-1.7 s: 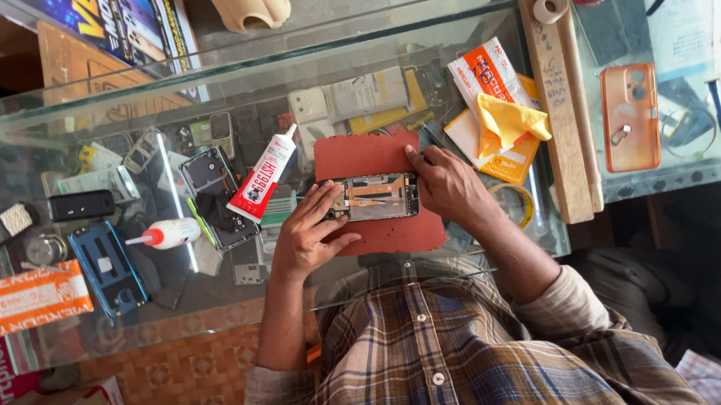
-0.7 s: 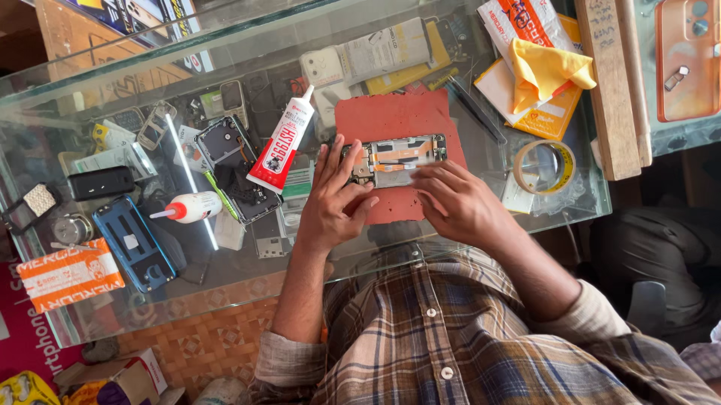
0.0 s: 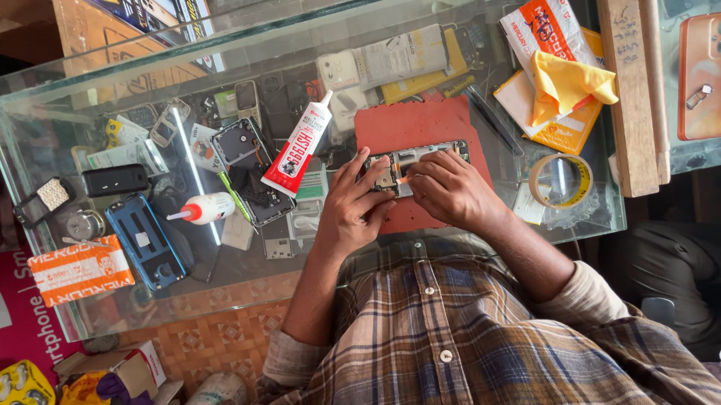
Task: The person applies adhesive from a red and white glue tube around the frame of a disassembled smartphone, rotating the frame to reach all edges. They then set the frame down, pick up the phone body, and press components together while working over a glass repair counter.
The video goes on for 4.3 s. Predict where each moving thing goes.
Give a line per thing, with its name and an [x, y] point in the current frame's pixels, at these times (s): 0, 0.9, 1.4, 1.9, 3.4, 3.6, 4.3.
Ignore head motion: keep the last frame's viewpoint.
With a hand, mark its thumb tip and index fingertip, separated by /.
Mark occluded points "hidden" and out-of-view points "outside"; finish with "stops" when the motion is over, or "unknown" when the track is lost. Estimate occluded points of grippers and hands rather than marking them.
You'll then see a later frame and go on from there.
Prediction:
left hand: [392, 203]/[390, 197] [392, 200]/[401, 180] [393, 200]/[390, 172] [392, 201]/[392, 180] [389, 199]/[392, 184] [394, 200]/[394, 182] [400, 202]/[393, 178]
right hand: [417, 193]/[411, 182] [425, 194]/[410, 184] [419, 190]/[405, 177] [424, 193]/[403, 178] [418, 196]/[402, 179] [425, 191]/[413, 178] [444, 200]/[437, 172]

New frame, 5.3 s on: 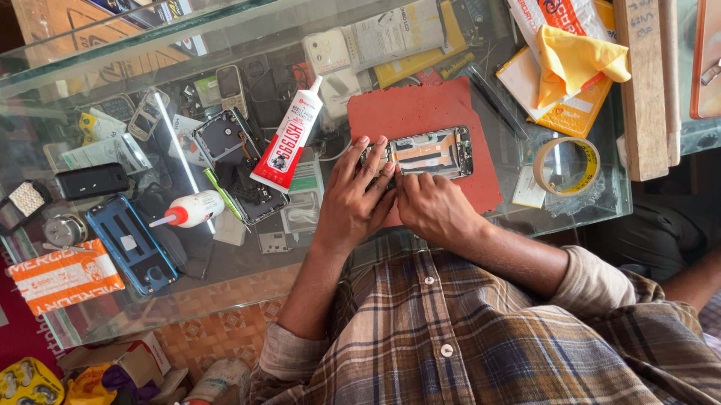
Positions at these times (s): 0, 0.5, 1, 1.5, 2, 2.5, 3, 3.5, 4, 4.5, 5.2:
white phone battery with green tab: [524, 83] [524, 83] [524, 83] [524, 83] [524, 83] [524, 83] [524, 83] [524, 83] [525, 82] [557, 71] [431, 158]
left hand: [395, 190]/[392, 163] [396, 188]/[389, 165] [399, 188]/[391, 164] [420, 186]/[419, 164] [419, 184]/[421, 163] [428, 191]/[428, 164] [401, 177]/[404, 165] [404, 171]/[407, 129] [416, 178]/[406, 128] [418, 179]/[404, 128] [420, 192]/[398, 134]
right hand: [410, 199]/[407, 175] [423, 195]/[427, 158] [430, 202]/[426, 188] [440, 192]/[439, 166] [447, 188]/[429, 169] [446, 191]/[436, 178] [447, 190]/[432, 174] [445, 184]/[443, 174] [522, 117]/[551, 73] [592, 83]/[595, 82] [443, 144]/[441, 135]

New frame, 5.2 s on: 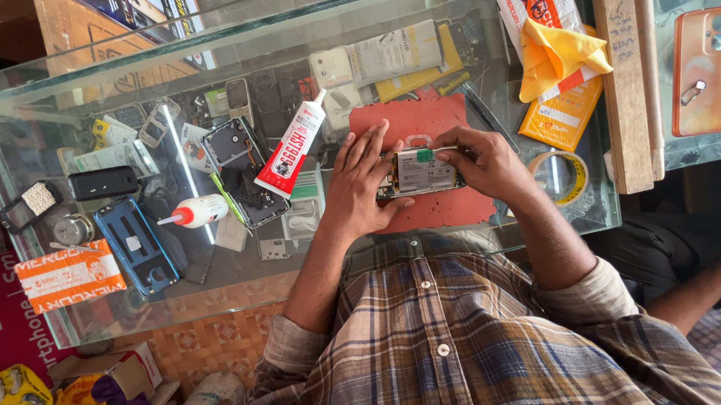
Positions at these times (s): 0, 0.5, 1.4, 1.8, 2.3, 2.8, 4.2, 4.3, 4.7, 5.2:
left hand: [417, 202]/[397, 146] [417, 205]/[382, 133] [414, 196]/[403, 168] [415, 198]/[404, 168] [416, 201]/[402, 172] stops
right hand: [440, 156]/[438, 148] [435, 160]/[433, 146] [437, 168]/[437, 166] [452, 171]/[424, 144] [442, 158]/[440, 144] [396, 155]/[404, 140] [398, 162]/[402, 144] stops

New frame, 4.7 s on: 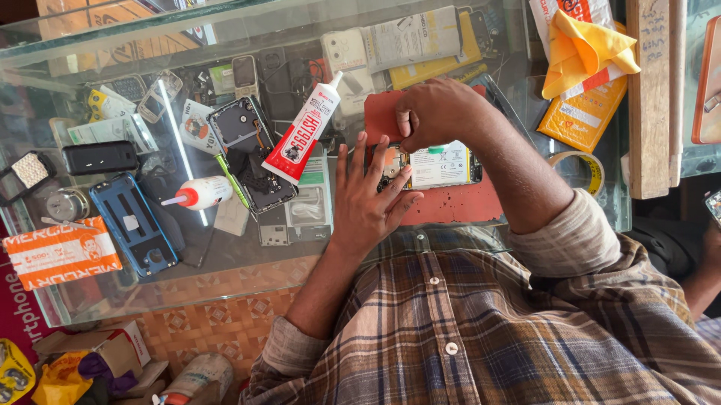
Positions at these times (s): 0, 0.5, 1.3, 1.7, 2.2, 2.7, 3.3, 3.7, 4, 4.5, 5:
disassembled smartphone body: [426, 166] [427, 166] [427, 167] [428, 167] [427, 167] [426, 165] [425, 167] [422, 169] [424, 156] [409, 145] [408, 154]
white phone battery with green tab: [439, 165] [439, 165] [439, 165] [439, 165] [439, 165] [439, 165] [439, 165] [439, 165] [426, 157] hidden hidden
left hand: [422, 197]/[409, 169] [422, 196]/[409, 169] [422, 194]/[409, 169] [420, 195]/[409, 168] [421, 195]/[409, 169] [416, 195]/[408, 171] [409, 203]/[406, 169] [399, 199]/[395, 140] [404, 187]/[368, 111] [412, 129]/[404, 111] [408, 131]/[400, 122]
right hand: [407, 152]/[413, 136] [407, 153]/[414, 134] [412, 155]/[414, 135] [406, 155]/[413, 136] [406, 154]/[414, 132] [410, 152]/[415, 132] [406, 152]/[410, 132] [427, 185]/[417, 142] [444, 165]/[427, 143] [418, 167]/[415, 164] [432, 156]/[430, 159]

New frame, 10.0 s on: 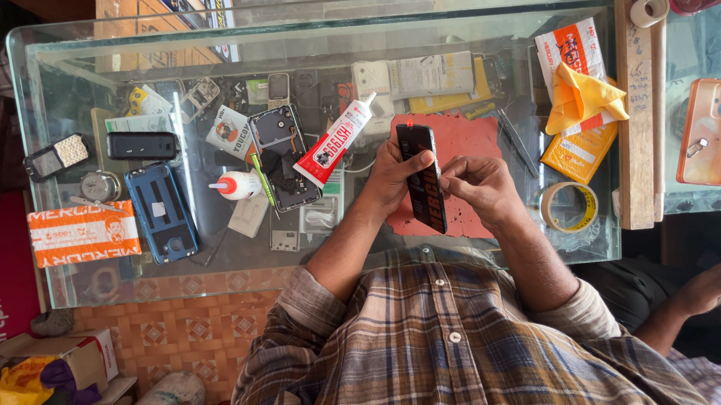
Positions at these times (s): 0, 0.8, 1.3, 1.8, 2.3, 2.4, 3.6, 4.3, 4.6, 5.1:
disassembled smartphone body: [422, 179] [422, 179] [423, 180] [428, 163] [432, 157] [432, 157] [437, 176] stops
red and white glue tube: [333, 142] [333, 142] [333, 142] [333, 142] [333, 142] [333, 142] [333, 142] [346, 127] [362, 141] [362, 143]
left hand: [429, 154]/[423, 149] [429, 155]/[422, 149] [429, 155]/[424, 148] [424, 140]/[431, 126] [417, 143]/[418, 119] [416, 141]/[415, 117] [425, 201]/[421, 171] [352, 147]/[328, 116] [363, 151]/[348, 135] [300, 195]/[272, 169]
right hand: [445, 183]/[444, 185] [445, 184]/[445, 184] [445, 184]/[446, 185] [453, 173]/[449, 164] [449, 179]/[448, 162] [447, 180]/[447, 165] [453, 197]/[441, 185] [441, 185]/[439, 173] [397, 197]/[394, 171] [367, 208]/[358, 183]

